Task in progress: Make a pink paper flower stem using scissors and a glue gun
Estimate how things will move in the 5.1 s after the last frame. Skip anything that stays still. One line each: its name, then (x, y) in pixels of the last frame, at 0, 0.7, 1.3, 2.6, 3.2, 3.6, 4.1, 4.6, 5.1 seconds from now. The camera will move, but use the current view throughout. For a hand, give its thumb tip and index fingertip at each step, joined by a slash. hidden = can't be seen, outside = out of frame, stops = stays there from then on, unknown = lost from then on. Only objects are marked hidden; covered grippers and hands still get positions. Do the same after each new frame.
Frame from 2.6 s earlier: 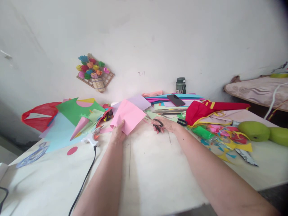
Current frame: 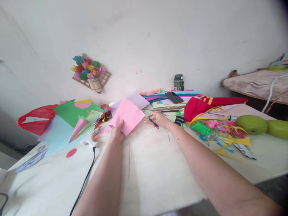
pink paper sheet: (128, 116) (128, 116) (128, 117) (130, 118) (131, 118) (131, 118) (131, 118) (134, 118) (135, 118)
left hand: (124, 121)/(120, 117) (123, 120)/(119, 117) (119, 121)/(119, 118) (122, 121)/(121, 117) (124, 121)/(123, 117) (124, 121)/(124, 117) (124, 121)/(124, 117) (126, 122)/(126, 117) (127, 122)/(127, 117)

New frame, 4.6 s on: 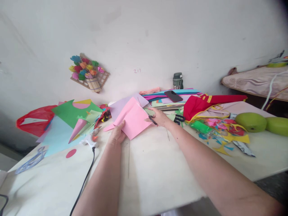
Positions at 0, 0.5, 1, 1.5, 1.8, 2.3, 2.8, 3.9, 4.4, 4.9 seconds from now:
pink paper sheet: (133, 118) (134, 118) (134, 117) (133, 118) (133, 119) (135, 119) (135, 119) (137, 121) stops
left hand: (125, 122)/(125, 117) (126, 122)/(126, 117) (126, 122)/(126, 117) (120, 119)/(123, 116) (119, 119)/(118, 116) (123, 120)/(121, 116) (123, 120)/(121, 116) (125, 120)/(124, 116) stops

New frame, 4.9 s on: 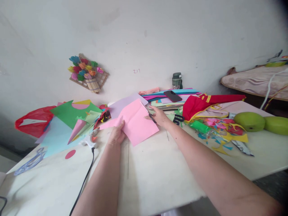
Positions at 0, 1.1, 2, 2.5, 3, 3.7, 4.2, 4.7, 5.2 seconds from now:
pink paper sheet: (137, 122) (138, 122) (140, 124) (140, 125) (132, 121) (139, 107) (141, 115) (142, 114) (139, 106)
black-handled scissors: (150, 114) (151, 113) (152, 112) (152, 112) (155, 112) (166, 110) (173, 117) stops
left hand: (125, 121)/(124, 116) (126, 122)/(126, 117) (128, 122)/(128, 117) (129, 123)/(129, 119) (121, 119)/(119, 116) (126, 103)/(127, 105) (133, 120)/(132, 122) (137, 126)/(137, 122) (133, 114)/(133, 114)

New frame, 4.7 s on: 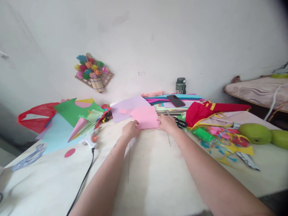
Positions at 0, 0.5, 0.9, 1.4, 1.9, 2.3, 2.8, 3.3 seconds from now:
pink paper sheet: (144, 117) (141, 109) (139, 113) stops
thin pink paper strip: hidden hidden (145, 124) (145, 130) (139, 134) (132, 133) (127, 137) (130, 132)
thin pink paper strip: hidden hidden (146, 125) (146, 133) (140, 139) (134, 139) (129, 136) (136, 146)
left hand: (139, 129)/(139, 124) (135, 117)/(136, 116) (134, 120)/(132, 116) (137, 122)/(140, 124) (131, 123)/(132, 122) (129, 124)/(131, 124) (135, 129)/(136, 133) (132, 129)/(133, 130)
right hand: (159, 124)/(157, 121) (156, 123)/(157, 123) (153, 126)/(152, 126) (142, 129)/(142, 129) (138, 136)/(139, 137) (136, 135)/(140, 140) (137, 123)/(135, 128) (141, 126)/(142, 129)

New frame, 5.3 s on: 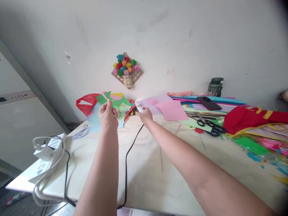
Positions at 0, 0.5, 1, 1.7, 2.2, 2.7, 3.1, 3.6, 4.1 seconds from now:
white glue gun: (140, 106) (181, 92) (179, 105) (170, 117) (169, 116) (168, 117) stops
thin pink paper strip: (107, 100) (164, 135) (152, 126) (150, 128) (151, 128) (150, 136) (150, 135) (150, 136) hidden
left hand: (112, 100)/(113, 103) (169, 123)/(166, 126) (157, 121)/(155, 124) (152, 129)/(149, 127) (149, 130)/(150, 125) (152, 129)/(148, 120) stops
right hand: (136, 111)/(141, 109) (175, 92)/(174, 93) (174, 105)/(174, 110) (167, 123)/(168, 124) (166, 121)/(167, 122) (165, 123)/(167, 124) (163, 122)/(165, 124) stops

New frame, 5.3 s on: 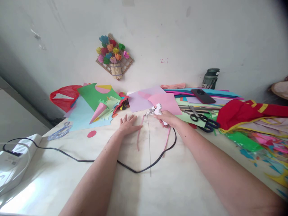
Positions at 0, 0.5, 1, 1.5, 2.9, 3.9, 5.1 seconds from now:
white glue gun: (158, 111) (160, 109) (158, 113) (158, 115) (158, 115) (163, 107) (164, 109)
right hand: (152, 115)/(157, 118) (155, 111)/(159, 116) (156, 118)/(160, 121) (155, 120)/(161, 123) (155, 121)/(161, 122) (158, 112)/(160, 113) (159, 113)/(160, 113)

